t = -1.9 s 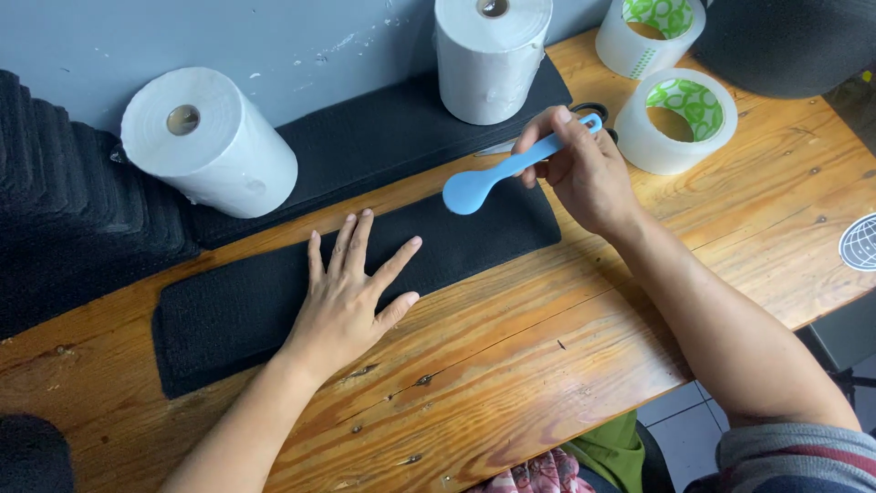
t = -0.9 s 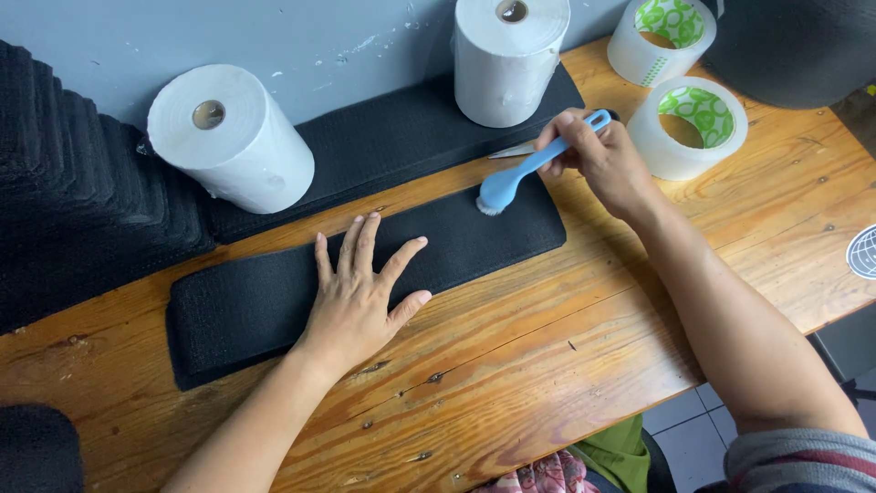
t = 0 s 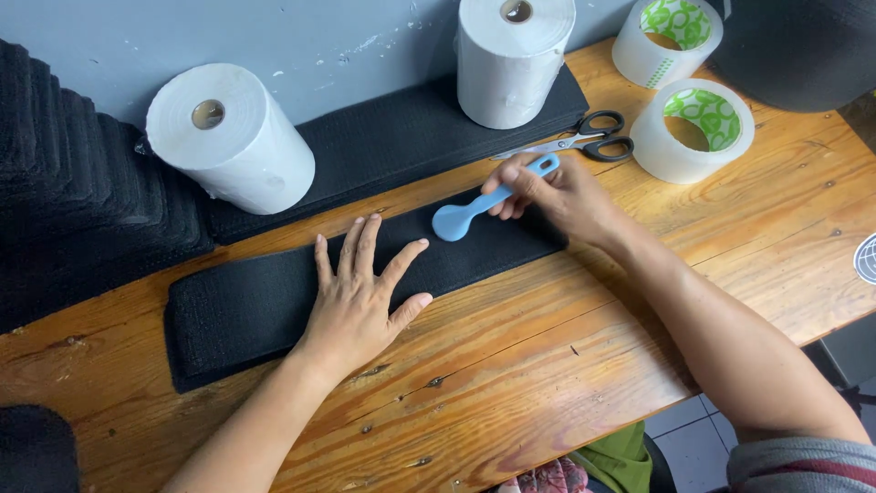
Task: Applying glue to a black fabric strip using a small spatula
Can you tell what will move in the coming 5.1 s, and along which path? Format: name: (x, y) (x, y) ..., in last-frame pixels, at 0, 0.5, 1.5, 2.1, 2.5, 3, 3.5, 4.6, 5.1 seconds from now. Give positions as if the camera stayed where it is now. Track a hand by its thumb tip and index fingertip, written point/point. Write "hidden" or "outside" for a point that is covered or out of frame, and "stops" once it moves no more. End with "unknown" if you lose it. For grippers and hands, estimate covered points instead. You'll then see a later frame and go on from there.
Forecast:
light blue long-handled brush: (490, 200) (507, 227) (527, 203) (502, 231) (519, 202) (542, 167) (542, 169) (542, 173) (549, 168)
right hand: (501, 169)/(487, 189) (506, 183)/(503, 218) (530, 160)/(522, 192) (500, 196)/(497, 226) (524, 163)/(513, 190) (557, 124)/(539, 153) (557, 125)/(539, 157) (553, 131)/(539, 162) (563, 124)/(547, 154)

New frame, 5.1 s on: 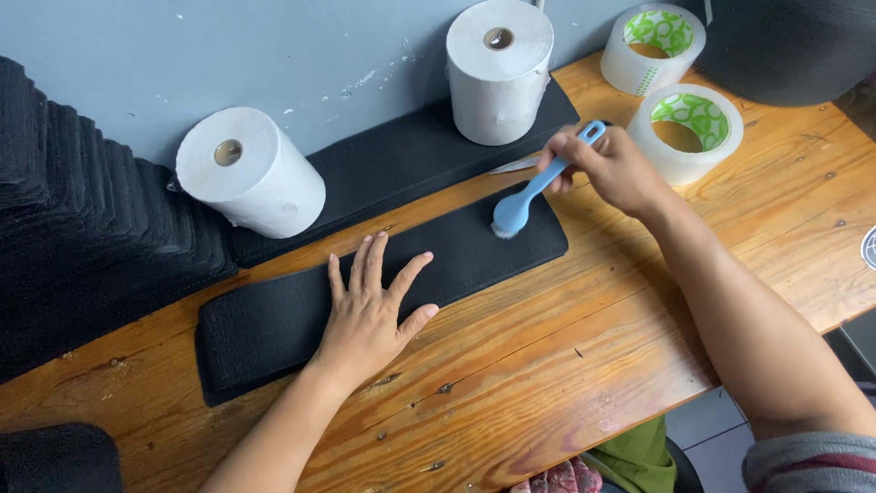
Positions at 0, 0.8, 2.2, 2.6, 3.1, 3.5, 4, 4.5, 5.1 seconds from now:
light blue long-handled brush: (543, 179) (512, 225) (565, 149) (555, 176) (631, 140) (597, 169) (594, 177) (571, 160) (512, 231)
right hand: (553, 137)/(541, 166) (510, 192)/(502, 220) (585, 105)/(565, 137) (564, 125)/(550, 169) (653, 68)/(630, 125) (542, 169)/(541, 169) (545, 193)/(539, 182) (584, 117)/(550, 150) (503, 195)/(508, 233)

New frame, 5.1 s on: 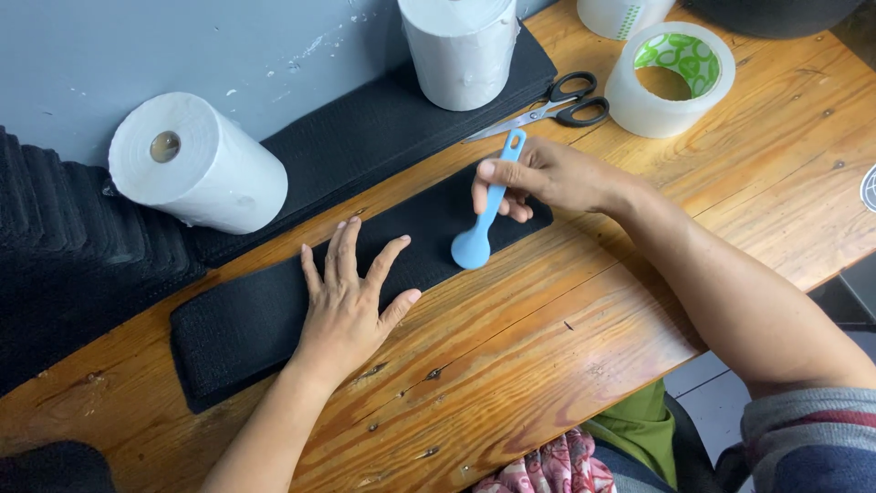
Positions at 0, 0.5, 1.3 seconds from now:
light blue long-handled brush: (490, 204) (500, 193) (497, 154)
right hand: (477, 165)/(485, 207) (479, 150)/(492, 197) (499, 122)/(490, 150)

